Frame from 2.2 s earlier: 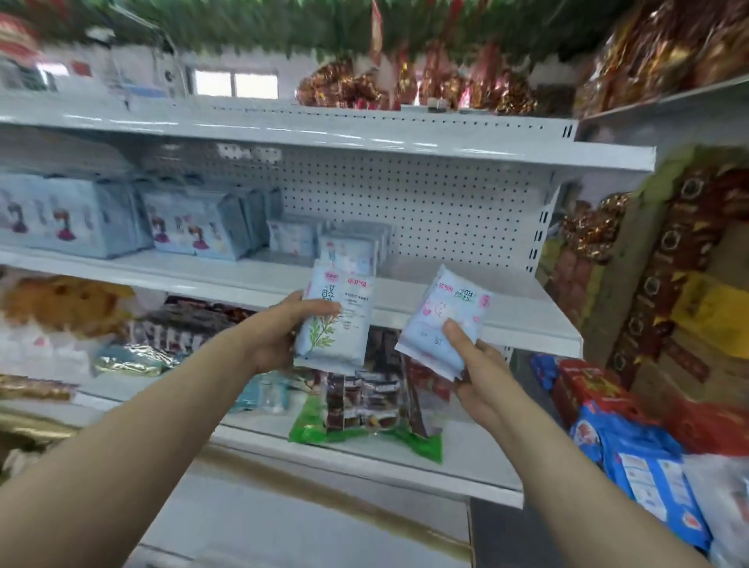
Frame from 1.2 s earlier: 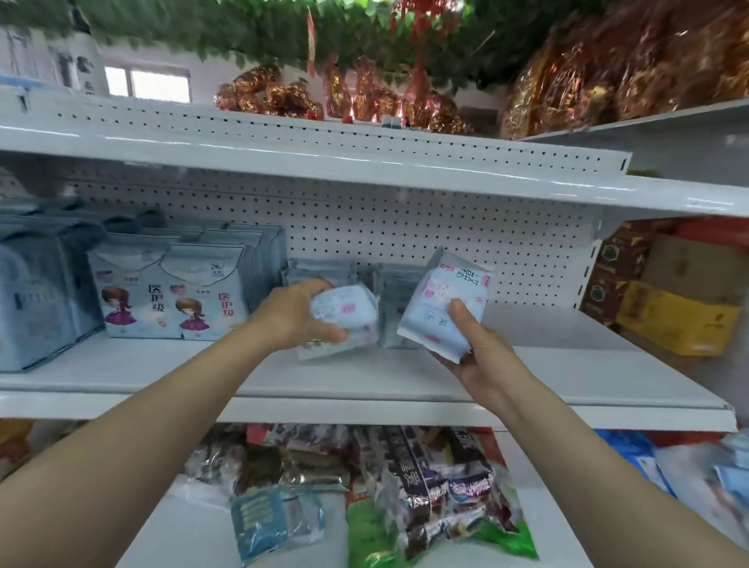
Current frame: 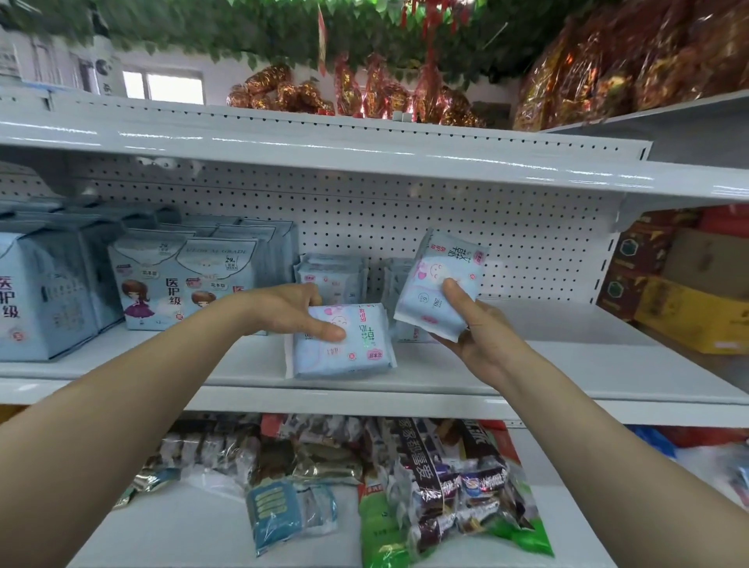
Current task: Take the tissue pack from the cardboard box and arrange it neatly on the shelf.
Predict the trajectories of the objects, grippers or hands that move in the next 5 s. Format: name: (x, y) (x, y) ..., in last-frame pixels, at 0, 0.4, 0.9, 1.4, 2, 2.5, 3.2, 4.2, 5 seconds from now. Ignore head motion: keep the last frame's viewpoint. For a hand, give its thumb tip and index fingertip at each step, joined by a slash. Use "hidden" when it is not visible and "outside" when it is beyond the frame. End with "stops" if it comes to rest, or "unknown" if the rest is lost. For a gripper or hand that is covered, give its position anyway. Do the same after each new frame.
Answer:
light blue tissue pack: (341, 341) (337, 338) (352, 290) (345, 315) (316, 327) (312, 334) (325, 307) (320, 294) (320, 294)
light blue tissue pack: (441, 285) (450, 281) (454, 279) (435, 286) (425, 281) (429, 280) (439, 276) (379, 320) (328, 324)
left hand: (343, 338)/(320, 319) (339, 348)/(341, 320) (369, 274)/(333, 252) (344, 309)/(329, 305) (320, 329)/(310, 298) (312, 342)/(312, 310) (322, 317)/(329, 280) (356, 302)/(359, 287) (312, 321)/(303, 288)
right hand: (445, 284)/(432, 289) (454, 279)/(441, 286) (457, 280)/(446, 285) (438, 288)/(434, 290) (425, 283)/(420, 285) (429, 280)/(424, 284) (438, 276)/(432, 281) (389, 273)/(384, 303) (341, 320)/(352, 291)

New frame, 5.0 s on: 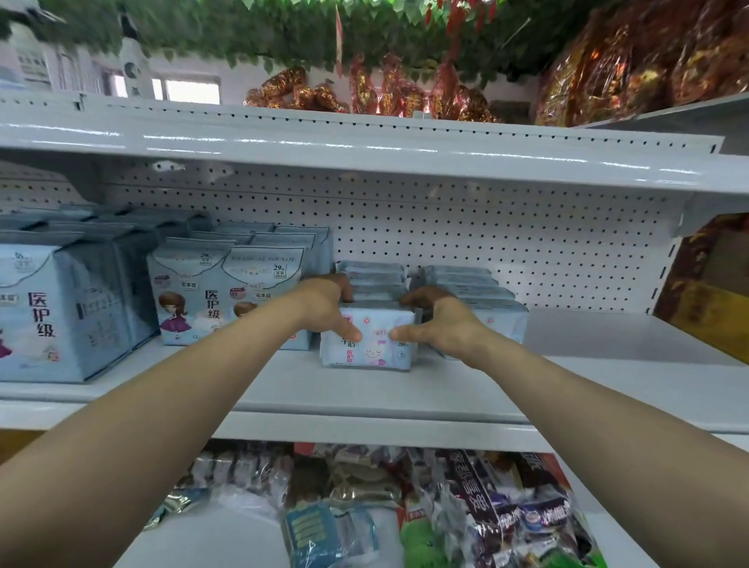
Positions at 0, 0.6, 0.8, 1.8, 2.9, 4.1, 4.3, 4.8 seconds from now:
light blue tissue pack: (369, 337) (364, 339) (363, 339) (353, 326) stops
left hand: (362, 338)/(349, 301) (374, 316)/(350, 301) (375, 315)/(355, 295) (729, 414)/(682, 327) outside outside outside outside
right hand: (392, 336)/(401, 304) (383, 341)/(397, 307) (381, 340)/(397, 305) outside outside outside outside outside

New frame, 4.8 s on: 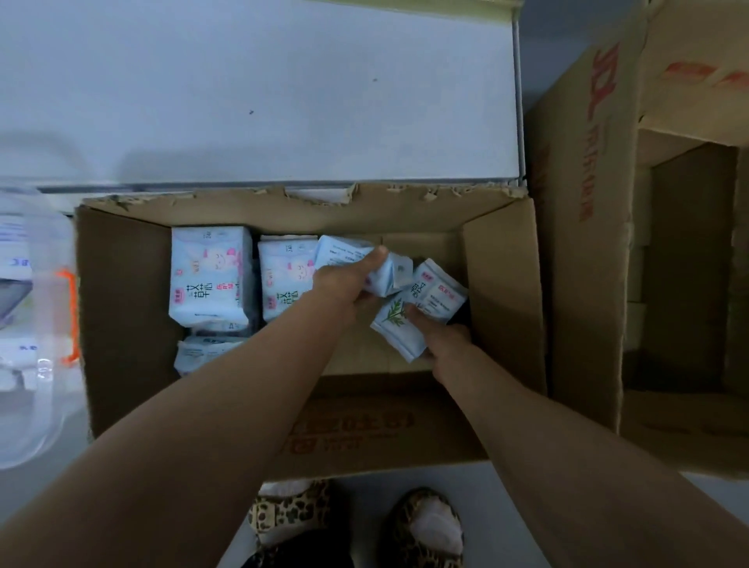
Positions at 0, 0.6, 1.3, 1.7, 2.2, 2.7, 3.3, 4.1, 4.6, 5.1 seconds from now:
light blue tissue pack: (363, 265) (284, 319) hidden hidden hidden hidden hidden hidden hidden hidden
light blue tissue pack: (419, 309) (411, 356) hidden hidden hidden hidden hidden hidden hidden hidden
left hand: (395, 242)/(368, 267) (302, 370)/(277, 311) unknown
right hand: (400, 307)/(416, 317) (387, 360)/(407, 348) unknown

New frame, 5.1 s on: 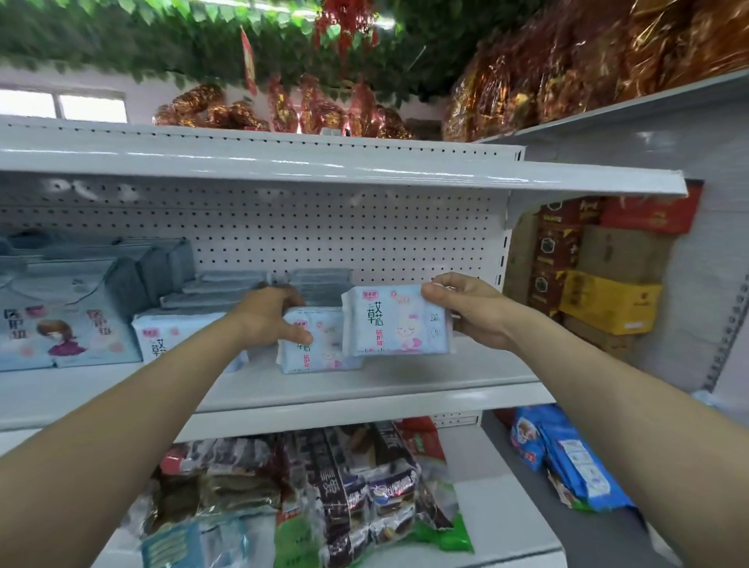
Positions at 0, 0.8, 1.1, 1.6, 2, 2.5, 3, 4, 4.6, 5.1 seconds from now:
light blue tissue pack: (398, 320) (330, 320) (228, 331) (171, 363) (182, 358) (185, 358) (183, 358) (174, 356) stops
left hand: (312, 342)/(303, 311) (261, 262)/(267, 271) (182, 333)/(194, 306) (139, 369)/(132, 333) (152, 363)/(141, 322) (160, 359)/(143, 322) (152, 367)/(144, 319) (341, 354)/(300, 293) outside/(500, 511) outside
right hand: (420, 290)/(430, 293) (354, 287)/(370, 272) (239, 305)/(265, 283) (181, 349)/(204, 322) (190, 349)/(214, 319) (193, 348)/(214, 318) (192, 353)/(219, 322) (444, 344)/(435, 267) outside/(618, 481) outside

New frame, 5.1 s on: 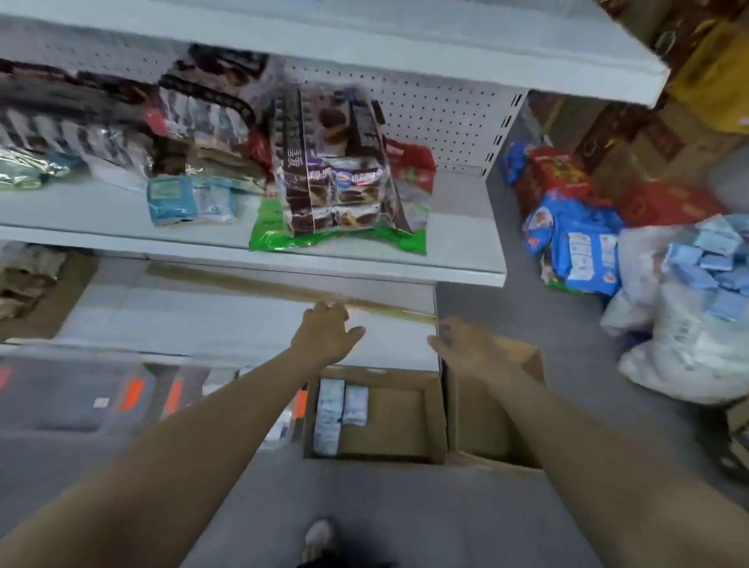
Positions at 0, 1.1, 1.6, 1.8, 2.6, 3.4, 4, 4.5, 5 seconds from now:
light blue tissue pack: (326, 438) (326, 438) (325, 428) (327, 428) (359, 373) outside outside outside outside
light blue tissue pack: (356, 404) (356, 404) (352, 402) (358, 408) (421, 354) outside outside outside outside
left hand: (361, 328)/(342, 318) (350, 431)/(315, 427) (344, 423)/(315, 426) (344, 423)/(316, 428) (357, 377)/(347, 356) outside outside outside outside
right hand: (426, 336)/(439, 331) (356, 406)/(366, 415) (347, 406)/(353, 409) (355, 413)/(369, 412) (425, 364)/(429, 362) (630, 1)/outside outside outside outside

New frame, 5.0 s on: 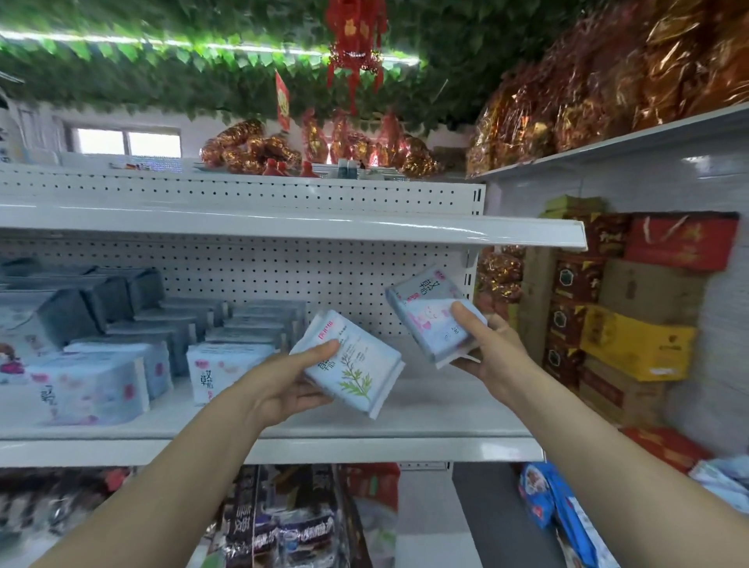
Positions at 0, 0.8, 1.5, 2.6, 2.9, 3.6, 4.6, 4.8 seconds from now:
light blue tissue pack: (348, 362) (360, 376) (361, 391) (371, 364) (356, 376) (349, 381) (366, 367) (367, 365)
light blue tissue pack: (435, 316) (433, 312) (427, 320) (444, 311) (441, 312) (436, 312) (431, 308) (422, 306)
left hand: (341, 348)/(339, 357) (343, 338)/(351, 360) (350, 401)/(351, 360) (368, 354)/(368, 319) (358, 358)/(333, 341) (336, 371)/(326, 356) (354, 377)/(360, 341) (363, 367)/(362, 345)
right hand: (451, 308)/(461, 319) (449, 305)/(461, 312) (441, 314)/(446, 320) (457, 306)/(465, 314) (455, 305)/(464, 312) (454, 309)/(460, 316) (439, 302)/(453, 300) (432, 301)/(436, 294)

